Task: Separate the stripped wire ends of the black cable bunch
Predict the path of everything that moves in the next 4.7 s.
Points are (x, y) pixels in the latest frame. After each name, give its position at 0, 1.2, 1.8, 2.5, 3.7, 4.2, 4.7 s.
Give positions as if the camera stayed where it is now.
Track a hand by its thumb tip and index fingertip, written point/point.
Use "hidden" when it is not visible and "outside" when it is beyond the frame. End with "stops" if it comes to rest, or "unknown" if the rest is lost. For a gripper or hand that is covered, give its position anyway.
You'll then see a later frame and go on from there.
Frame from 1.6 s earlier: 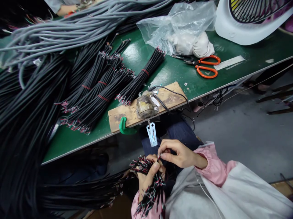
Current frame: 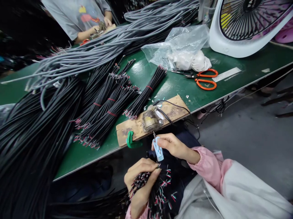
black cable bunch with stripped ends: (153, 190) (155, 187) (159, 201) (154, 207) (155, 200) (160, 194) (160, 202)
left hand: (159, 167)/(159, 171) (162, 165)/(162, 170) (168, 177)/(168, 184) (161, 184)/(162, 183) (162, 178)/(161, 182) unknown
right hand: (157, 140)/(153, 152) (161, 162)/(164, 158) (167, 170)/(164, 171) (166, 179)/(163, 182) (167, 182)/(168, 180) (165, 170)/(166, 173) (166, 174)/(167, 174)

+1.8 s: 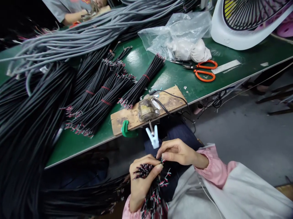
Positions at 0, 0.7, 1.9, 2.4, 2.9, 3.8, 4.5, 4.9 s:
black cable bunch with stripped ends: (153, 186) (148, 191) (149, 185) (155, 179) (154, 188) (157, 187) (155, 182) (155, 176)
left hand: (162, 164)/(162, 171) (156, 170)/(157, 170) (157, 165)/(156, 169) unknown
right hand: (162, 157)/(159, 159) (161, 166)/(158, 168) (162, 169)/(163, 167) (160, 158)/(161, 160) (161, 161)/(162, 162) (162, 160)/(163, 163) (160, 159)/(159, 159) (162, 151)/(162, 154)

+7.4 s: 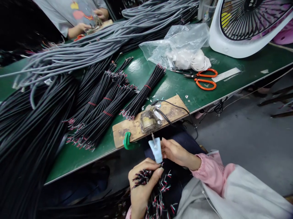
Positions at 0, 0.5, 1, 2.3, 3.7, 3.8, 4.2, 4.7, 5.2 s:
black cable bunch with stripped ends: (155, 190) (164, 193) (163, 199) (168, 202) (160, 206) (159, 205) stops
left hand: (162, 168)/(162, 172) (174, 174)/(171, 177) (168, 178)/(167, 177) (169, 178)/(170, 179) (165, 177)/(165, 183) stops
right hand: (161, 139)/(156, 154) (163, 184)/(161, 174) (162, 177)/(166, 176) (167, 171)/(170, 175) (168, 165)/(165, 167) (167, 168)/(164, 170) (167, 173)/(163, 172) stops

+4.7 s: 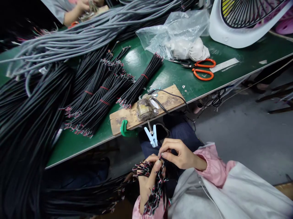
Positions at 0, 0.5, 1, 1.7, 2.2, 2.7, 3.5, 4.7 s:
black cable bunch with stripped ends: (153, 182) (153, 183) (154, 183) (156, 185) (154, 185) (152, 181) (150, 171) (162, 186)
left hand: (160, 160)/(160, 165) (159, 161)/(161, 166) (160, 160)/(161, 165) (162, 160)/(162, 168) (158, 160)/(159, 163) (159, 160)/(159, 165) (157, 151)/(155, 155) (168, 165)/(163, 165)
right hand: (161, 155)/(158, 157) (162, 156)/(159, 157) (162, 155)/(160, 157) (160, 160)/(163, 159) (163, 157)/(164, 158) (160, 156)/(160, 155) (148, 127)/(149, 138) (155, 165)/(158, 164)

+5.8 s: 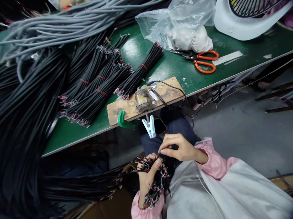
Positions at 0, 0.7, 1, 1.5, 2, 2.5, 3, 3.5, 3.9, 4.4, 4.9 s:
black cable bunch with stripped ends: (156, 178) (154, 177) (153, 173) (147, 164) (147, 157) (146, 157) (146, 163) (156, 168) (151, 178) (146, 183) (146, 177)
left hand: (161, 158)/(159, 163) (159, 157)/(155, 164) (161, 155)/(159, 159) (156, 148)/(155, 150) (154, 142)/(153, 146) (155, 141)/(152, 144) (156, 145)/(156, 153) (160, 152)/(158, 153) (157, 156)/(156, 162) (151, 159)/(153, 164) (153, 159)/(155, 164)
right hand: (161, 152)/(159, 153) (160, 155)/(160, 155) (157, 152)/(160, 153) (155, 127)/(153, 134) (150, 115)/(143, 128) (152, 113)/(144, 130) (154, 132)/(154, 137) (152, 148)/(158, 149) (157, 151)/(156, 153) (154, 159)/(151, 158) (157, 153)/(156, 155)

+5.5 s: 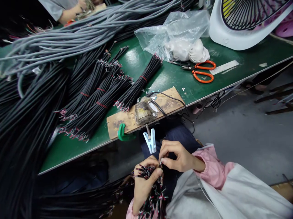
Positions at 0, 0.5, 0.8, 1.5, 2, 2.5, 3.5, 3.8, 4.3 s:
black cable bunch with stripped ends: (153, 187) (148, 184) (149, 185) (150, 185) (150, 184) (149, 185) (150, 188) (148, 189) (148, 178)
left hand: (160, 167)/(159, 170) (155, 161)/(156, 166) (156, 161)/(157, 168) (157, 159)/(158, 168) (157, 159)/(157, 169) (156, 159)/(157, 169) (158, 164)/(157, 171) (156, 167)/(152, 169) (156, 157)/(154, 160)
right hand: (161, 161)/(160, 164) (157, 164)/(154, 157) (157, 159)/(156, 158) (160, 156)/(160, 158) (158, 157)/(159, 159) (161, 154)/(162, 156) (159, 151)/(160, 153) (153, 137)/(147, 147) (149, 135)/(148, 143)

